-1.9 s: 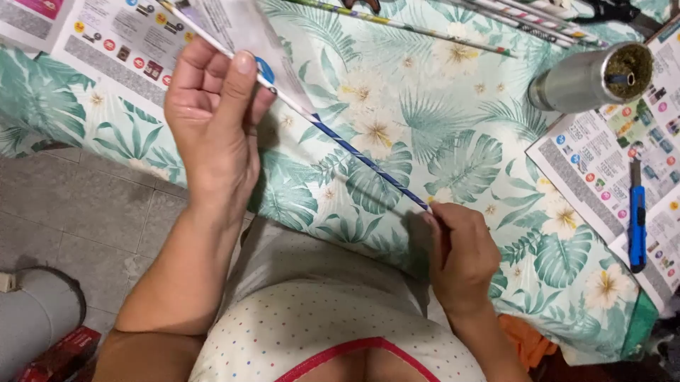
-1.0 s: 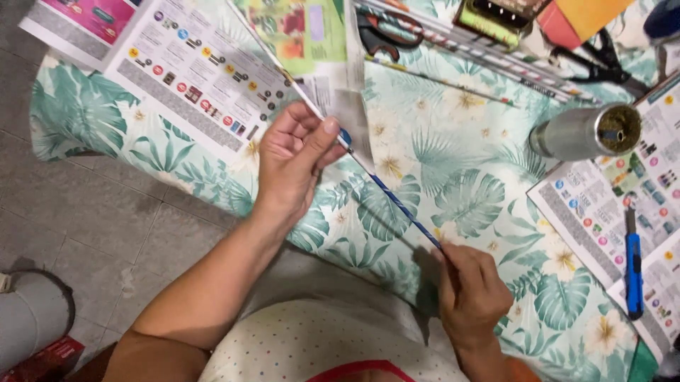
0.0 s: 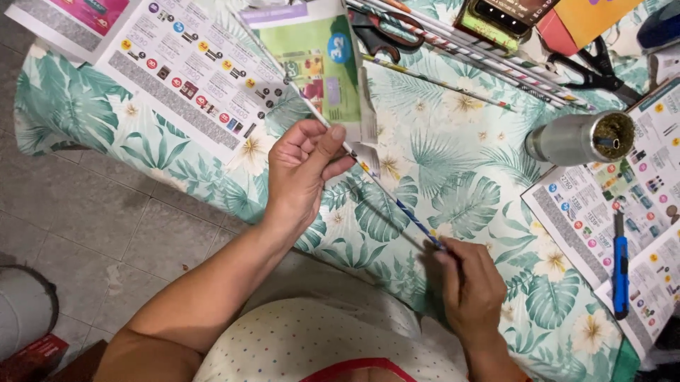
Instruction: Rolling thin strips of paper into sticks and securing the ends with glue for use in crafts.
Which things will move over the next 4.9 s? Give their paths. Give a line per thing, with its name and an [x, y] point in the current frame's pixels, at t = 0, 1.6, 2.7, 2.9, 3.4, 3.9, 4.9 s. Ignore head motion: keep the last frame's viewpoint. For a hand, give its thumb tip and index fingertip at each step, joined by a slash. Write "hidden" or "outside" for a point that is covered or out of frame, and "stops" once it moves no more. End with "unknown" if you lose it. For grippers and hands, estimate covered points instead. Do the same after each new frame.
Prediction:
rolled flyer paper stick: [335, 134] [302, 137] [306, 146] [308, 146] [318, 141] [309, 140] [310, 152]
left hand: [338, 137]/[331, 141] [303, 128]/[303, 125] [297, 135]/[297, 128] [304, 135]/[306, 122] [290, 113]/[281, 107] [291, 115]/[280, 117] [306, 138]/[306, 129]

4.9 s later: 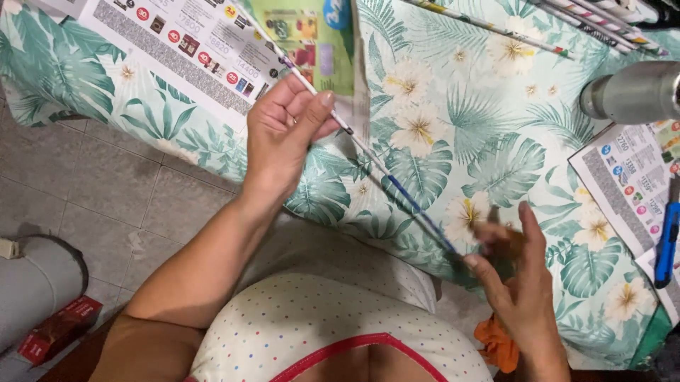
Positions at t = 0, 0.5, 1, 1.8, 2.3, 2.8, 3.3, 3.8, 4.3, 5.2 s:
rolled flyer paper stick: [335, 115] [363, 148] [368, 158] [370, 163] [370, 167] [361, 163] [359, 145] [364, 149] [371, 154] [373, 162]
left hand: [329, 98]/[329, 87] [361, 130]/[361, 132] [361, 130]/[367, 126] [370, 137]/[375, 128] [374, 144]/[375, 144] [358, 136]/[363, 122] [345, 118]/[349, 107] [347, 127]/[358, 112] [366, 144]/[365, 127] [369, 143]/[366, 135]
right hand: [471, 262]/[520, 202] [405, 225]/[404, 173] [407, 230]/[395, 172] [417, 173]/[419, 155] [418, 137]/[425, 133] [430, 170]/[435, 153] [427, 208]/[451, 184] [425, 212]/[444, 183] [417, 218]/[424, 178] [400, 215]/[433, 174]

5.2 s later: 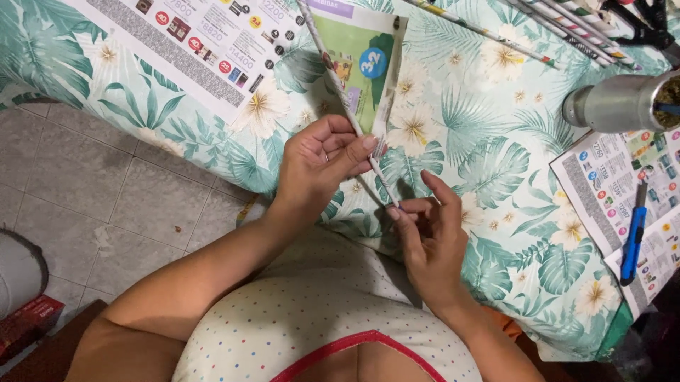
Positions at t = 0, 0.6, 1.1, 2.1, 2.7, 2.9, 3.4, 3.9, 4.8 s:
left hand: [371, 140]/[366, 132] [376, 143]/[376, 142] [383, 147]/[373, 151] [382, 146]/[371, 153] [383, 143]/[384, 164] [387, 142]/[383, 161] [384, 145]/[380, 159] [383, 147]/[374, 162] [376, 136]/[387, 151]
right hand: [395, 212]/[430, 173] [398, 220]/[402, 176] [375, 200]/[382, 171] [382, 190]/[379, 177] [392, 199]/[383, 193] [376, 209]/[382, 190] [389, 192]/[371, 183] [381, 190]/[384, 182] [384, 208]/[390, 188]

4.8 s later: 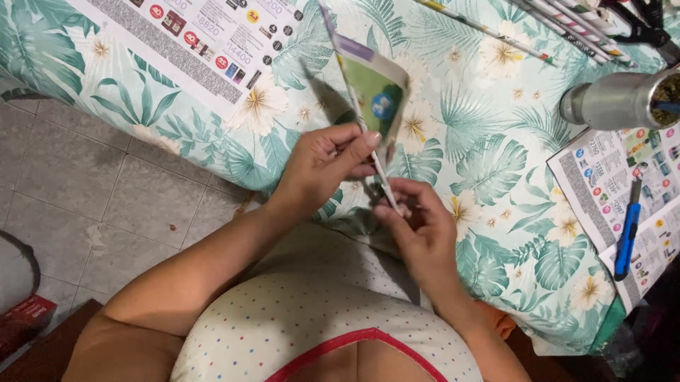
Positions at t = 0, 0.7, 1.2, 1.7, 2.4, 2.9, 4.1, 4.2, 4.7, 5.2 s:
rolled flyer paper stick: [377, 164] [383, 166] [382, 170] [380, 167] [373, 167] [360, 167] [361, 157] [359, 153] [358, 165] [358, 163]
left hand: [378, 134]/[388, 149] [377, 132]/[374, 155] [381, 143]/[377, 165] [373, 137]/[373, 157] [361, 128]/[368, 135] [352, 129]/[347, 140] [353, 116]/[349, 133] [354, 115]/[351, 133] [354, 122]/[349, 141] [355, 125]/[351, 143]
right hand: [385, 206]/[390, 186] [411, 177]/[383, 182] [395, 186]/[386, 202] [384, 190]/[389, 183] [379, 189]/[380, 177] [395, 67]/[422, 33] [415, 60]/[431, 38] [398, 149]/[399, 114] [368, 199]/[360, 147] [384, 203]/[375, 150]

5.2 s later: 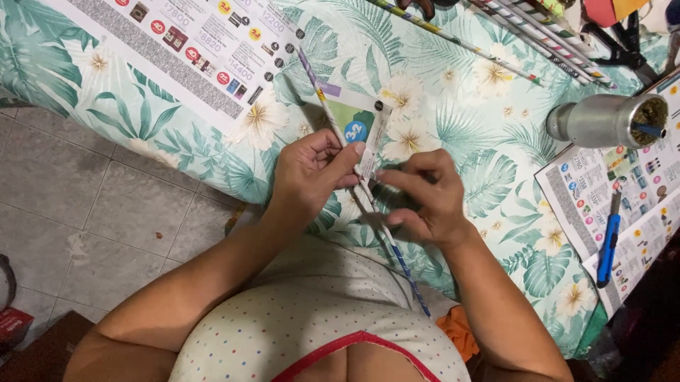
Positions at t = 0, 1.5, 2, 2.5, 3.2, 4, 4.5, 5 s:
rolled flyer paper stick: [363, 185] [359, 187] [356, 183] [358, 189] [354, 193] [352, 194] [358, 175] [364, 170]
left hand: [361, 149]/[356, 165] [363, 157]/[353, 176] [358, 155]/[352, 163] [364, 153]/[357, 162] [358, 158]/[342, 157] [360, 164]/[342, 156] [348, 128]/[332, 123] [353, 130]/[340, 125]
right hand: [389, 223]/[379, 171] [442, 16]/outside outside outside [373, 182]/[374, 136] [372, 182]/[369, 136] [369, 207]/[413, 169] [377, 196]/[404, 166]

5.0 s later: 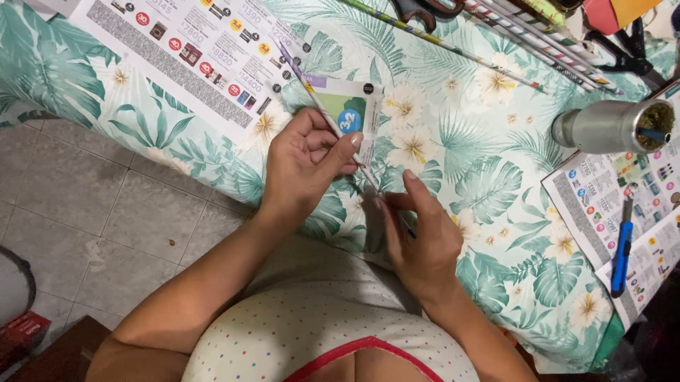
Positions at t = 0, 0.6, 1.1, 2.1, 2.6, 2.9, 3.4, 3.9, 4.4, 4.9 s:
rolled flyer paper stick: [367, 175] [357, 177] [365, 187] [373, 182] [375, 180] [375, 180] [376, 182] [376, 185] [375, 185] [372, 190]
left hand: [356, 137]/[344, 132] [366, 161]/[367, 122] [368, 162]/[367, 123] [360, 138]/[357, 131] [364, 139]/[359, 147] [365, 141]/[361, 152] [366, 141]/[363, 154] [366, 142]/[366, 158] [359, 136]/[358, 154] [352, 148]/[360, 145]
right hand: [380, 200]/[405, 170] [359, 199]/[365, 118] [372, 185]/[370, 109] [395, 212]/[411, 162] [393, 210]/[427, 166] [401, 208]/[419, 166] [385, 220]/[438, 162] [403, 218]/[417, 166] [395, 221]/[444, 181] [399, 229]/[408, 178]

